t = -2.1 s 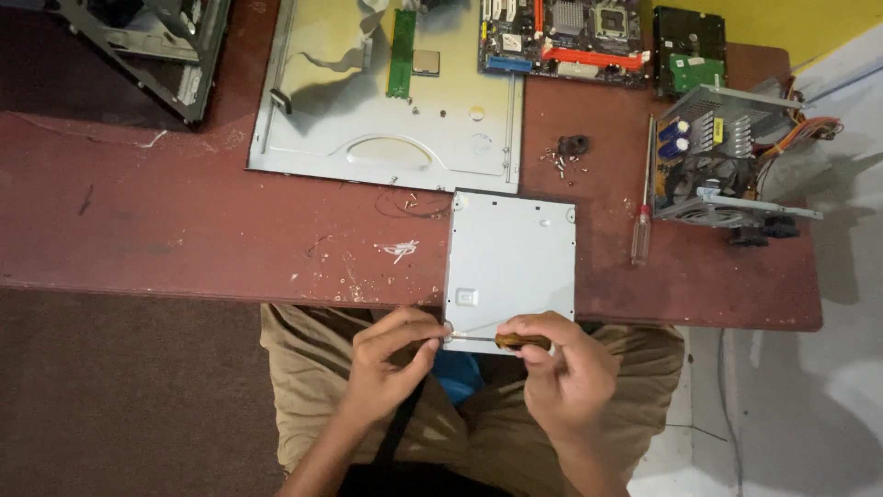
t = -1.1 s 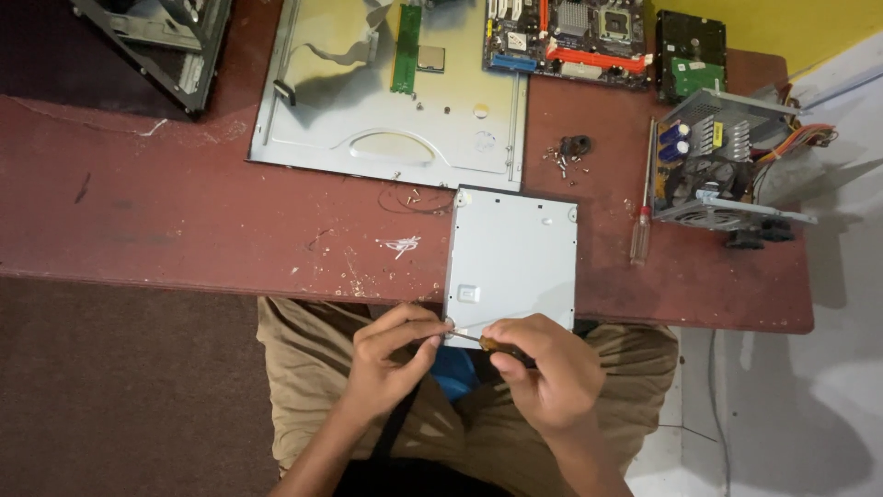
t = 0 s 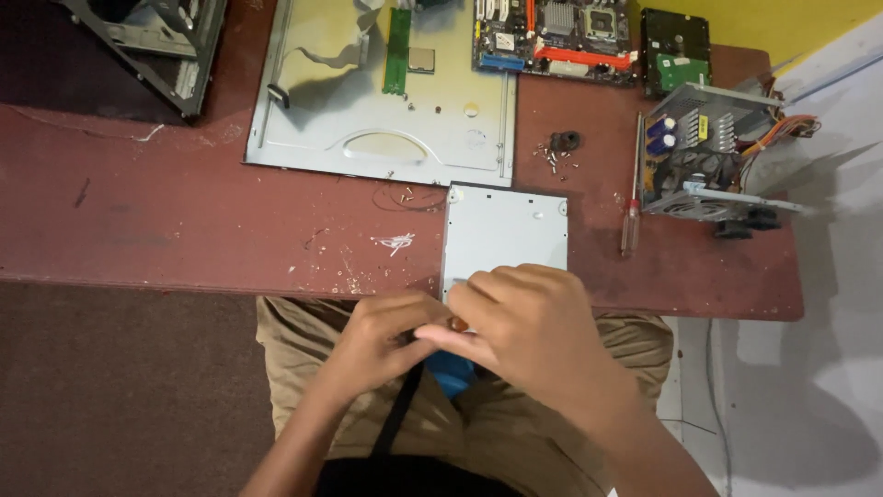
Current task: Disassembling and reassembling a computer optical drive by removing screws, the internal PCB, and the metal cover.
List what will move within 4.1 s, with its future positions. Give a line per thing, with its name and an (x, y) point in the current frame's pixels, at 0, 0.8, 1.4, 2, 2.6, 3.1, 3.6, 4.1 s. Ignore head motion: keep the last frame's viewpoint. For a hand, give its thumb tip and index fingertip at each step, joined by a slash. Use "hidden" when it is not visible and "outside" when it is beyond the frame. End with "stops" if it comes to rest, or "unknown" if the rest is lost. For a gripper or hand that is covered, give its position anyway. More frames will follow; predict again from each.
silver optical drive: (505, 255) (505, 255) (507, 267) (502, 266) (504, 275) (504, 280) (503, 275) (503, 258)
screwdriver with amber-brown handle: (457, 324) (438, 307) hidden hidden hidden hidden hidden hidden
left hand: (447, 329)/(446, 329) (440, 326)/(442, 327) (467, 358)/(457, 348) (460, 350)/(440, 362) (457, 352)/(433, 368) (445, 359)/(431, 368) (452, 350)/(452, 350) (462, 341)/(436, 356)
right hand: (416, 334)/(483, 325) (423, 333)/(422, 284) (482, 339)/(475, 345) (487, 328)/(490, 364) (468, 330)/(454, 328) (466, 345)/(465, 374) (486, 345)/(477, 374) (472, 334)/(462, 338)

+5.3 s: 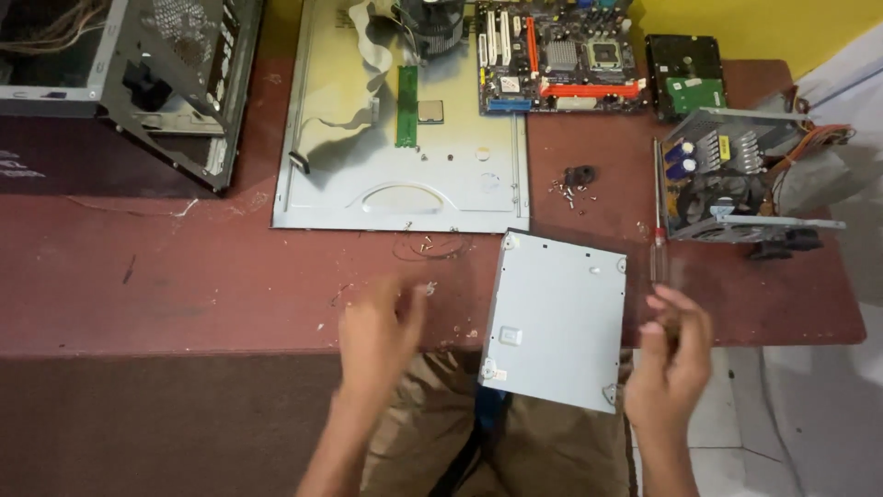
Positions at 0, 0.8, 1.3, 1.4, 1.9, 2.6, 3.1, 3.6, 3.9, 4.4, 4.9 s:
screwdriver with amber-brown handle: (666, 324) (693, 354) (690, 366) (693, 369) (696, 375) (677, 356) (626, 257) (557, 218) (548, 217) (537, 202) (543, 194)
left hand: (427, 294)/(421, 282) (502, 233)/(511, 226) (508, 239)/(518, 239) (509, 238)/(516, 240) (498, 236)/(508, 238) (498, 236)/(512, 242) (501, 239)/(510, 237) (497, 240)/(508, 235) (496, 240)/(507, 234) (511, 237)/(517, 232) (516, 238)/(519, 227)
right hand: (655, 322)/(654, 295) (676, 350)/(666, 365) (673, 360)/(664, 376) (676, 360)/(667, 377) (679, 367)/(671, 382) (670, 355)/(659, 328) (636, 256)/(631, 246) (554, 213)/(552, 206) (547, 213)/(545, 208) (503, 197)/(546, 211) (504, 192)/(547, 200)

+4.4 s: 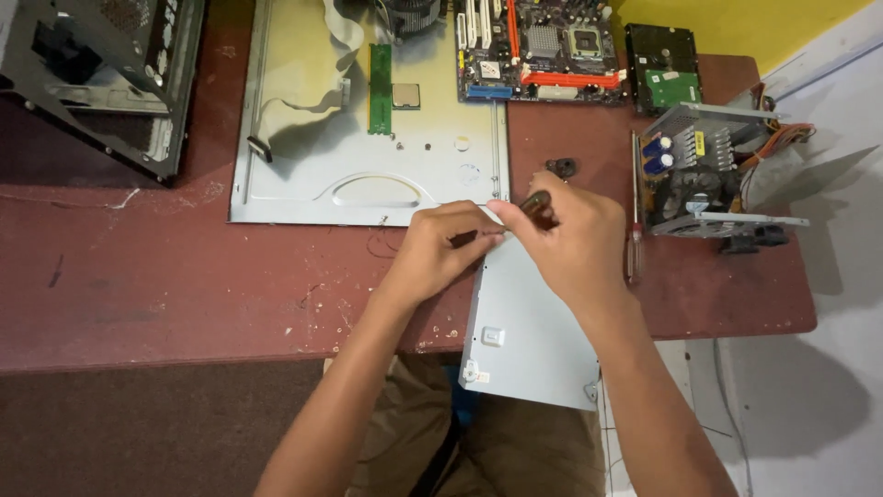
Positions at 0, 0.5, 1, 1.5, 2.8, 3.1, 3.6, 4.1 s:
screwdriver with amber-brown handle: (528, 207) (536, 199) (523, 207) (518, 206) hidden hidden hidden (719, 314)
left hand: (498, 242)/(505, 236) (503, 244)/(507, 232) (496, 241)/(508, 234) (502, 241)/(511, 237) (509, 262)/(498, 235) (508, 262)/(501, 235) (509, 268)/(496, 239) (415, 258)/(413, 238)
right hand: (492, 201)/(537, 216) (494, 196)/(540, 206) (502, 211)/(501, 196) (501, 213)/(535, 209) (507, 207)/(540, 218) (524, 224)/(541, 233) (498, 219)/(512, 214) (717, 307)/(697, 344)

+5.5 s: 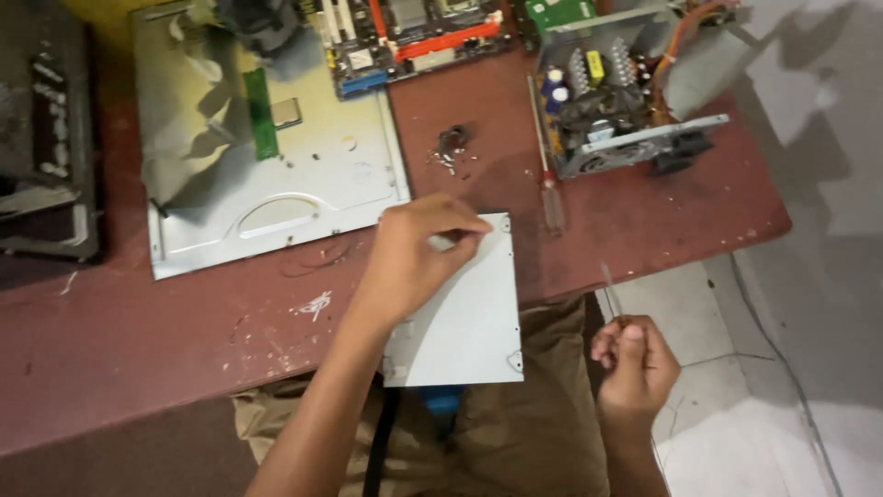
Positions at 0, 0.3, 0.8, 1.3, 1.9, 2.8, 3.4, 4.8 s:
screwdriver with amber-brown handle: (621, 324) (631, 329) (641, 327) (638, 323) (645, 314) (558, 225) (505, 179) (494, 179)
left hand: (474, 236)/(487, 234) (468, 226)/(506, 212) (498, 227)/(528, 227) (485, 211)/(529, 216) (488, 224)/(500, 231) (492, 228)/(493, 226) (494, 219)/(502, 216) (501, 218)/(493, 238)
right hand: (634, 326)/(606, 339) (639, 328)/(612, 344) (650, 324)/(619, 340) (649, 324)/(618, 336) (642, 316)/(657, 302) (537, 213)/(555, 216) (477, 184)/(497, 152) (490, 139)/(502, 203)

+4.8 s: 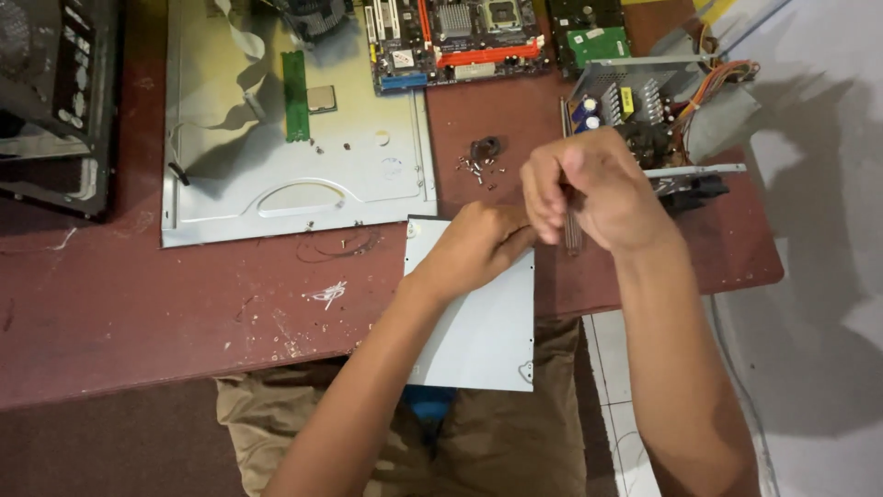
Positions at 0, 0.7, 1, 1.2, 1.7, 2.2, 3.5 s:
screwdriver with amber-brown handle: (564, 191) (550, 201) (545, 205) (543, 209) (557, 229) (572, 250) (687, 398)
left hand: (542, 229)/(531, 248) (541, 237)/(526, 247) (546, 236)/(524, 248) (542, 243)/(508, 251) (539, 242)/(518, 250) (490, 246)/(498, 225) (521, 370)/(532, 376)
right hand: (575, 152)/(562, 214) (593, 175)/(552, 237) (557, 150)/(520, 196) (520, 164)/(550, 233) (574, 174)/(558, 234) (569, 237)/(567, 213) (712, 393)/(711, 391)

